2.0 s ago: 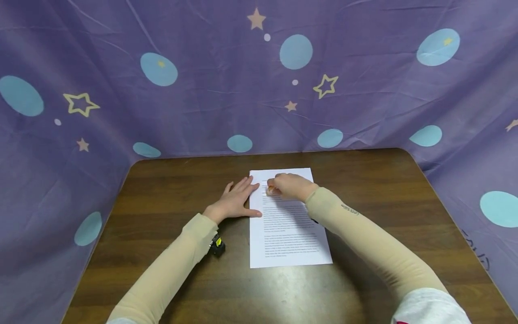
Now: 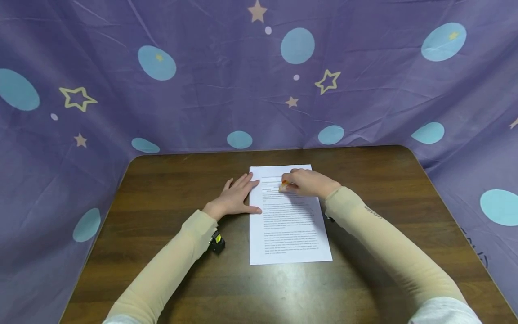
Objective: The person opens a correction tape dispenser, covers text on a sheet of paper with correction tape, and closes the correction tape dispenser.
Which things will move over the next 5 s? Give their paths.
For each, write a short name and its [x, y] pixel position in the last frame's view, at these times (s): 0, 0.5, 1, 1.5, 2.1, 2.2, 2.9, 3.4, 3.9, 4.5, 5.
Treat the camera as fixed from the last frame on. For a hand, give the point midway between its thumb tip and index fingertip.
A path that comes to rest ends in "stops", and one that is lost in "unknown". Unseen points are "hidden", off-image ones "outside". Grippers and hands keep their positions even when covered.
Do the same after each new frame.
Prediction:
orange correction tape dispenser: [283, 186] [293, 186] [296, 187] [297, 188] [311, 188] [311, 188] [289, 182] [271, 190] [266, 191] [269, 192] [273, 191]
right hand: [280, 189] [288, 189] [292, 191] [295, 190] [310, 189] [310, 189] [286, 185] [268, 191] [263, 193] [266, 194] [271, 193]

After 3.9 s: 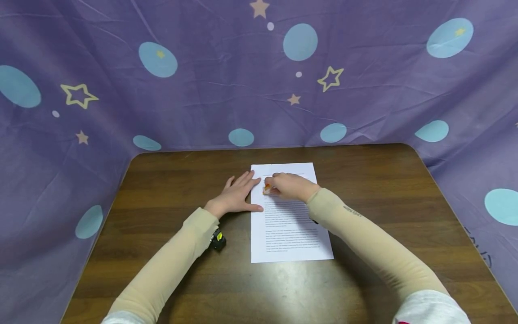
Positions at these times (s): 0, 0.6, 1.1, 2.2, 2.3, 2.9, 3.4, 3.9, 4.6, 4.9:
orange correction tape dispenser: [267, 189] [270, 190] [275, 189] [288, 189] [288, 189] [294, 189] [300, 188] [304, 188] [312, 188] [315, 188]
right hand: [265, 191] [267, 192] [273, 191] [286, 191] [287, 190] [293, 191] [297, 191] [302, 190] [310, 189] [312, 189]

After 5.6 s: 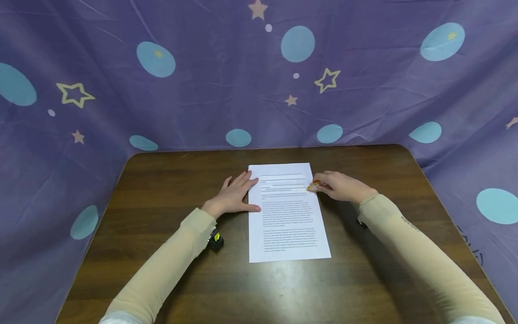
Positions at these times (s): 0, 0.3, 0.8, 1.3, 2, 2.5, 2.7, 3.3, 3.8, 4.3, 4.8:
orange correction tape dispenser: [313, 186] [312, 184] [301, 185] [286, 191] [284, 192] [287, 192] [291, 191] [297, 191] [306, 191] [313, 190] [305, 187]
right hand: [310, 187] [308, 185] [297, 187] [282, 194] [282, 194] [285, 193] [288, 193] [296, 193] [304, 192] [311, 192] [301, 190]

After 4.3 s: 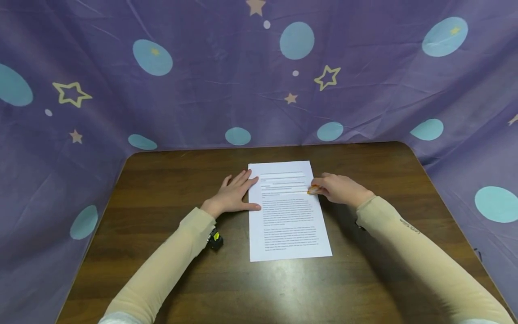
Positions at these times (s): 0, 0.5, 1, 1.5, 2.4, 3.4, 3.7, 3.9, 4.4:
orange correction tape dispenser: [313, 189] [305, 186] [279, 190] [266, 193] [265, 194] [273, 194] [267, 196] stops
right hand: [311, 190] [301, 189] [276, 193] [263, 195] [263, 196] [272, 195] [265, 198] stops

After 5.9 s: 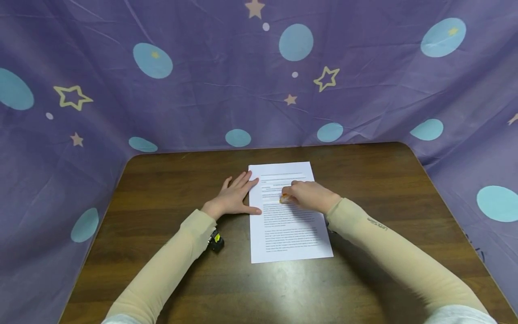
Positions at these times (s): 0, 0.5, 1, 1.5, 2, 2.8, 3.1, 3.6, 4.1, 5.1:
orange correction tape dispenser: [285, 198] [295, 197] [304, 197] [312, 196] [315, 196] [312, 196] [301, 194] [296, 196] [292, 197] [279, 200]
right hand: [282, 201] [292, 199] [301, 199] [310, 198] [313, 198] [312, 197] [299, 199] [292, 200] [288, 201] [278, 203]

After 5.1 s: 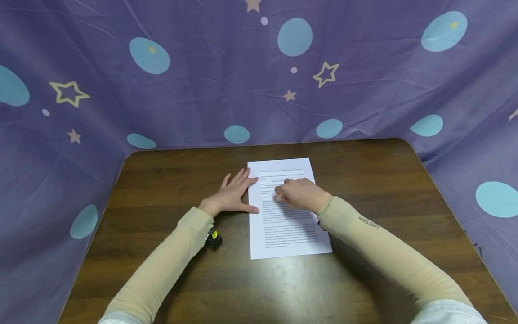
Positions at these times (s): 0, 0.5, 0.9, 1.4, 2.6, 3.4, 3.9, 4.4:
orange correction tape dispenser: [278, 197] [281, 197] [280, 197] [280, 197] [287, 197] [295, 195] [300, 194] [306, 194]
right hand: [278, 200] [279, 200] [279, 199] [278, 199] [286, 198] [294, 197] [300, 196] [305, 195]

